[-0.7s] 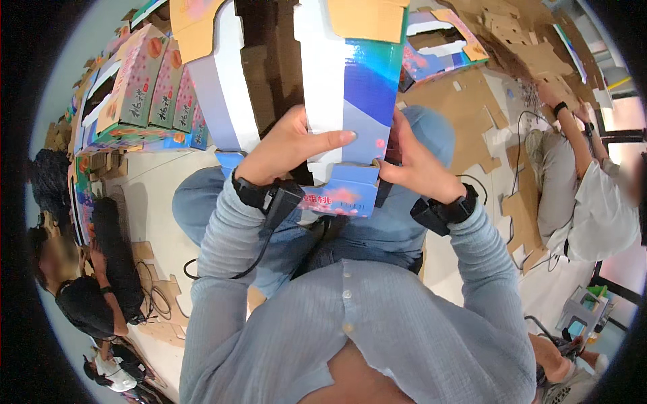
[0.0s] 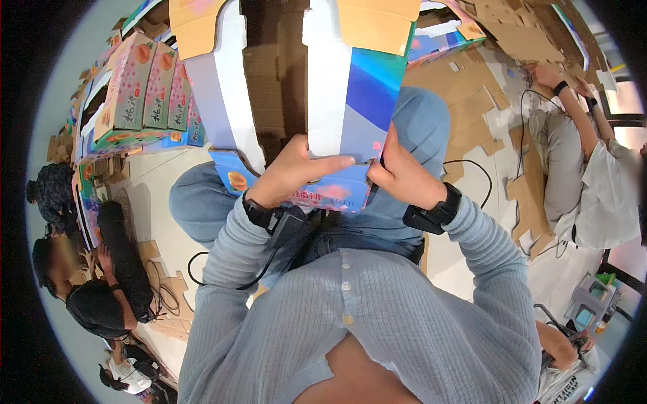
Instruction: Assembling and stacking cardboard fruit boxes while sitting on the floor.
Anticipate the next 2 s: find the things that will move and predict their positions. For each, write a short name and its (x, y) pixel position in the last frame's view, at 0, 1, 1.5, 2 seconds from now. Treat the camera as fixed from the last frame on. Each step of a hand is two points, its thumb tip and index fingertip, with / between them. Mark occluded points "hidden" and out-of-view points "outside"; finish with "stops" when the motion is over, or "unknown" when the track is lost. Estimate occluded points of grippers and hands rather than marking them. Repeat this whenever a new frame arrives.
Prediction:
colorful cardboard fruit box: (293, 91) (293, 99) (296, 101) (311, 111)
left hand: (350, 161)/(352, 148) (361, 170)/(366, 146) (355, 185)/(364, 159) (361, 200)/(368, 171)
right hand: (371, 162)/(387, 102) (370, 173)/(379, 108) (384, 176)/(383, 112) (378, 192)/(374, 137)

